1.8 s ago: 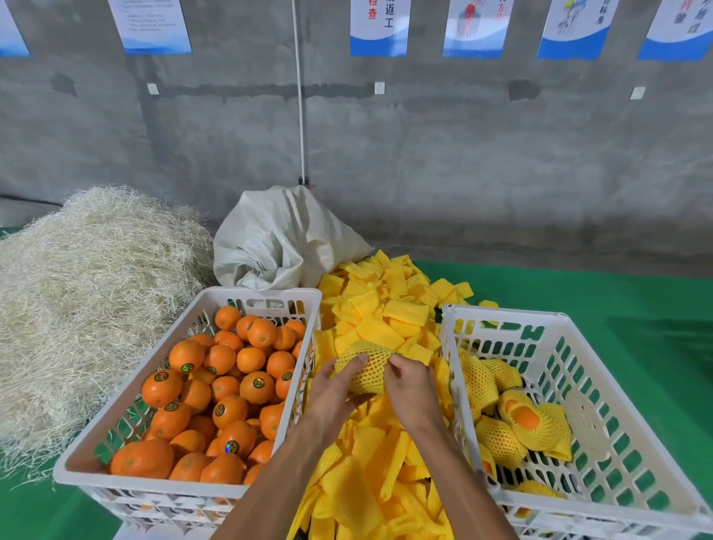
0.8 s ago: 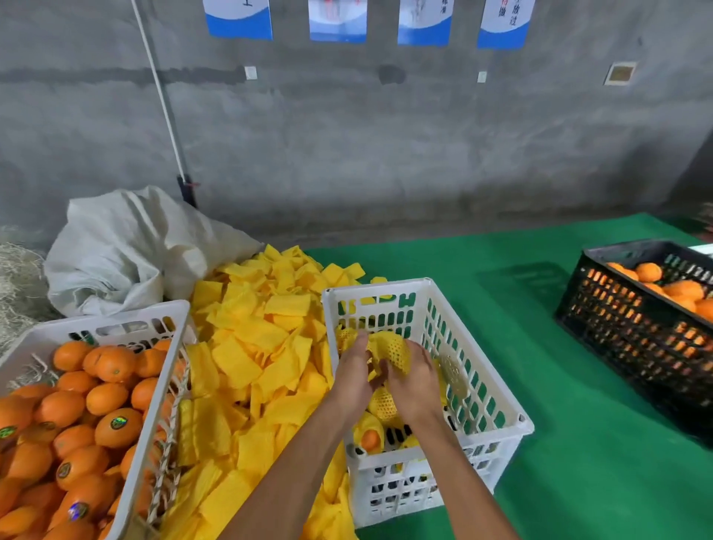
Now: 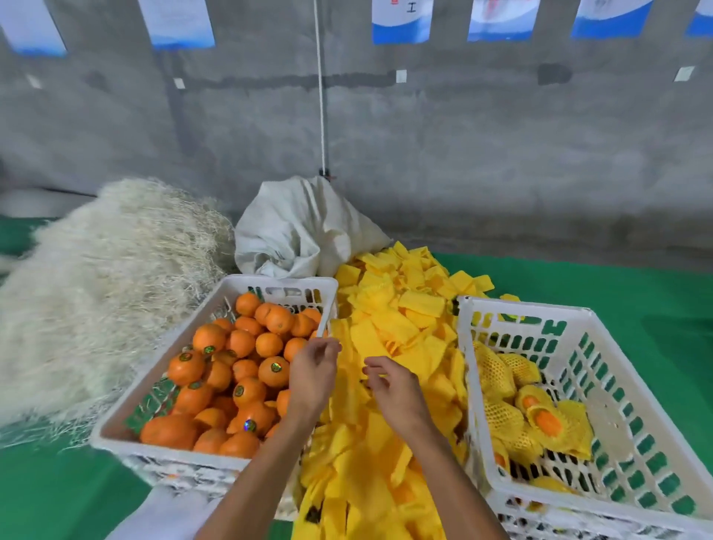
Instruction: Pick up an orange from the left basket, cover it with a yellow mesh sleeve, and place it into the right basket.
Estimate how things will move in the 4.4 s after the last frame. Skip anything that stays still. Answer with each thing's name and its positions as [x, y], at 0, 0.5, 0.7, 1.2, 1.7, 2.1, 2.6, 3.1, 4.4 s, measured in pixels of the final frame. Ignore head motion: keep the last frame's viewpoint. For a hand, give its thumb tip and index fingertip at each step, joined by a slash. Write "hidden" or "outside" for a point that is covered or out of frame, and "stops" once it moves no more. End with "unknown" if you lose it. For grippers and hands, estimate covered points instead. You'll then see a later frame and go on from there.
orange with sticker: hidden hidden hidden hidden [327, 376] [329, 378] [331, 382] [343, 392] [339, 398]
yellow mesh sleeve: hidden hidden hidden hidden [376, 388] [374, 393] [374, 399] [372, 435] [373, 383]
left hand: [334, 344]/[341, 348] [264, 416]/[241, 403] [265, 431]/[245, 405] [287, 381]/[256, 364] [348, 374]/[327, 351] [350, 375]/[341, 358] [353, 388]/[343, 366] [369, 399]/[360, 379] [362, 395]/[368, 383]
right hand: [372, 370]/[364, 361] [318, 424]/[324, 400] [321, 428]/[324, 411] [328, 428]/[328, 418] [406, 366]/[407, 357] [406, 405]/[398, 380] [396, 411]/[391, 398] [386, 438]/[383, 455] [376, 401]/[392, 374]

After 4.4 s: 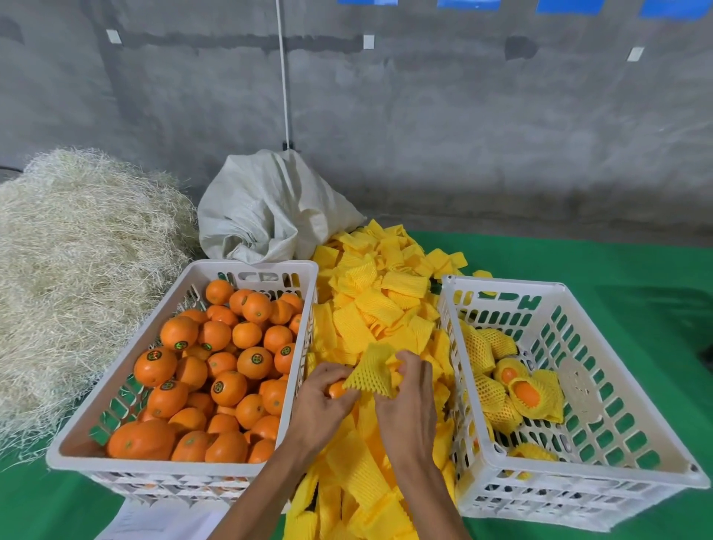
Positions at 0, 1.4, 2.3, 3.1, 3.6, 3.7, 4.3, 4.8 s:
orange with sticker: [339, 389] [339, 360] [357, 386] [347, 372] [385, 352] [399, 351] [478, 344] [493, 350]
yellow mesh sleeve: [372, 371] [379, 383] [378, 371] [344, 365] [385, 350] [399, 349] [477, 342] [491, 346]
left hand: [362, 384]/[368, 372] [329, 345]/[352, 348] [359, 378]/[358, 373] [351, 368]/[349, 349] [362, 343]/[356, 338] [374, 342]/[374, 348] [467, 340]/[448, 331] [448, 319]/[446, 316]
right hand: [376, 388]/[392, 360] [388, 357]/[377, 358] [373, 366]/[368, 356] [355, 370]/[347, 357] [380, 356]/[402, 325] [389, 355]/[410, 328] [474, 345]/[499, 321] [495, 347]/[509, 326]

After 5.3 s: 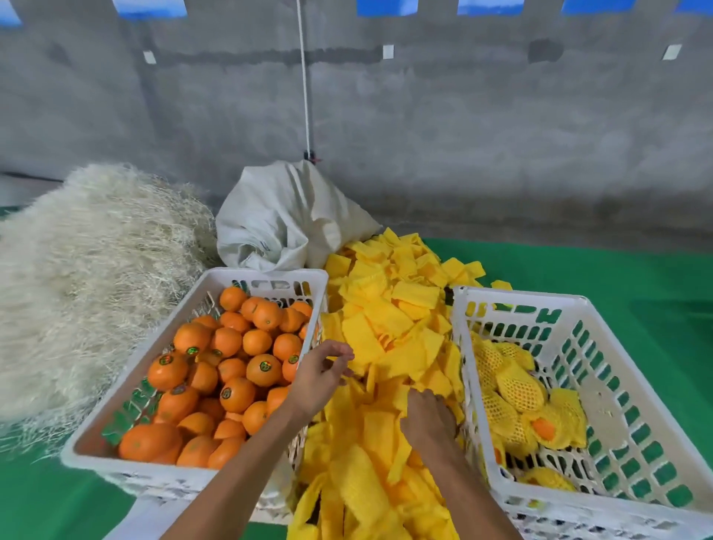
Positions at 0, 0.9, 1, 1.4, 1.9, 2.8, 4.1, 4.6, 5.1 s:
orange with sticker: [263, 370] [263, 370] [263, 370] [263, 370] [263, 370] [263, 370] [261, 353] [318, 351] [321, 360]
left hand: [348, 354]/[354, 354] [359, 378]/[364, 371] [357, 374]/[363, 373] [362, 391]/[363, 358] [341, 381]/[342, 388] [347, 379]/[368, 363] [277, 359]/[248, 346] [319, 343]/[327, 344] [346, 366]/[331, 344]
right hand: [407, 411]/[410, 396] [373, 373]/[362, 369] [375, 377]/[364, 377] [369, 381]/[366, 379] [383, 382]/[364, 375] [388, 361]/[363, 358] [372, 364]/[362, 356] [406, 365]/[376, 356] [374, 385]/[363, 372]

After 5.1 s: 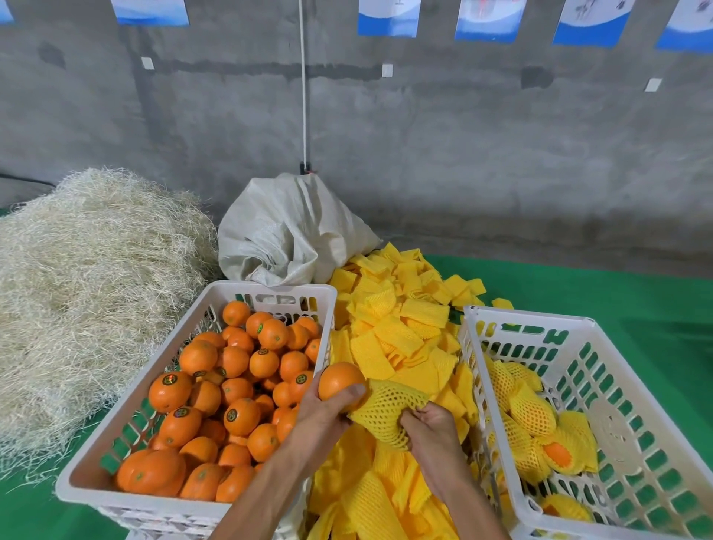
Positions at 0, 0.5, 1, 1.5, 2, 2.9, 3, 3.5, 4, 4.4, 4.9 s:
orange with sticker: [341, 383] [341, 382] [361, 388] [376, 400] [358, 374] [389, 396] [401, 404] [473, 393] [530, 392] [545, 473] [545, 473]
yellow mesh sleeve: [389, 410] [384, 401] [372, 398] [375, 401] [358, 381] [388, 396] [400, 403] [473, 392] [524, 390] [549, 479] [549, 479]
left hand: [370, 391]/[350, 366] [365, 387]/[336, 361] [356, 373]/[373, 381] [366, 374]/[384, 384] [334, 353]/[358, 357] [386, 378]/[398, 383] [400, 381]/[413, 389] [455, 367]/[471, 378] [440, 382]/[439, 392] [362, 376]/[356, 366] [275, 423]/[272, 400]
right hand: [396, 410]/[385, 396] [390, 420]/[391, 381] [366, 416]/[388, 363] [362, 420]/[379, 376] [349, 400]/[386, 351] [422, 391]/[415, 377] [435, 392]/[424, 387] [484, 395]/[497, 374] [542, 403]/[540, 389] [445, 392]/[444, 382] [379, 443]/[372, 427]

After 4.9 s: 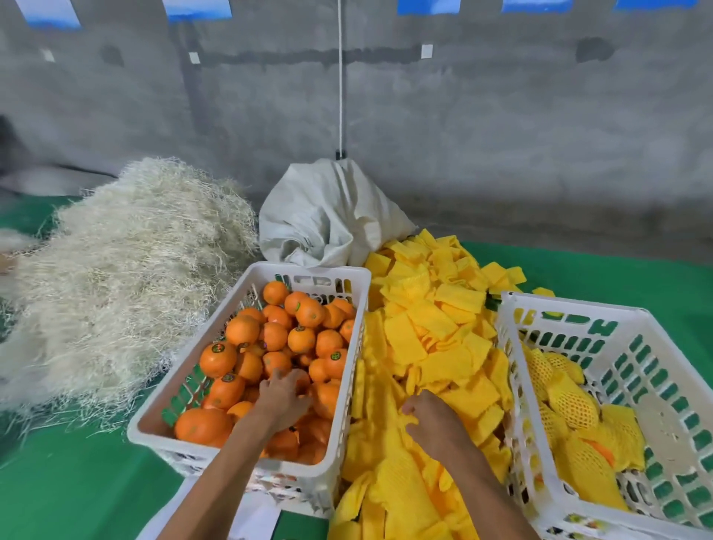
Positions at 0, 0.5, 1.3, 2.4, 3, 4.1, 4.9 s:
orange with sticker: hidden [325, 390] [381, 354] [418, 380] [409, 371] [388, 354] [404, 362]
yellow mesh sleeve: hidden hidden [429, 367] [419, 342] [414, 350] [423, 369] [417, 360]
left hand: [310, 394]/[308, 373] [335, 408]/[325, 376] [403, 349]/[393, 332] [432, 393]/[425, 357] [421, 370]/[410, 366] [392, 349]/[410, 352] [402, 350]/[418, 363]
right hand: [409, 420]/[402, 405] [411, 441]/[410, 422] [451, 362]/[455, 358] [443, 344]/[426, 345] [467, 353]/[447, 365] [454, 372]/[437, 359] [409, 365]/[427, 337]

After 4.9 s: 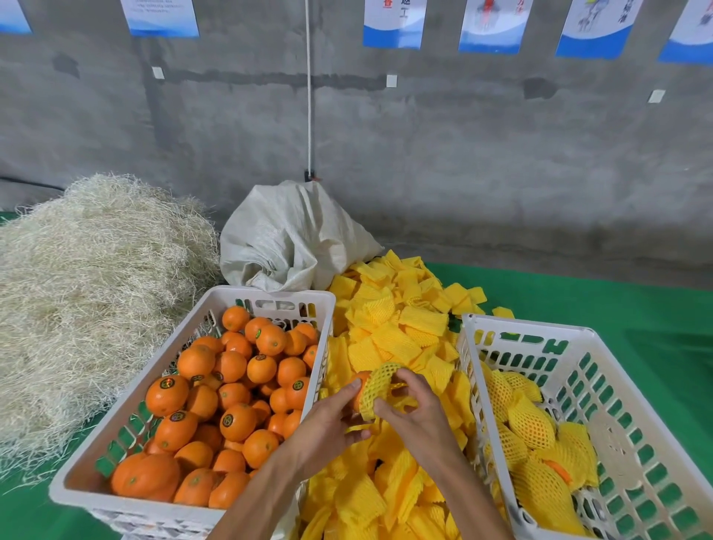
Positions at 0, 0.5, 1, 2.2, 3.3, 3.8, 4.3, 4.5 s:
orange with sticker: [367, 393] [360, 398] [351, 396] [368, 391] [369, 408] [372, 409] [372, 398] [375, 397]
yellow mesh sleeve: [380, 390] [358, 393] [351, 402] [369, 395] [367, 416] [368, 409] [371, 394] [374, 394]
left hand: [365, 381]/[381, 392] [378, 386]/[386, 383] [339, 369]/[375, 379] [341, 376]/[364, 388] [345, 387]/[357, 413] [341, 391]/[346, 416] [378, 390]/[351, 384] [367, 386]/[366, 377]
right hand: [372, 396]/[390, 365] [348, 415]/[360, 378] [369, 376]/[366, 366] [397, 388]/[382, 379] [385, 414]/[379, 406] [361, 412]/[366, 389] [381, 386]/[391, 381] [376, 387]/[397, 379]

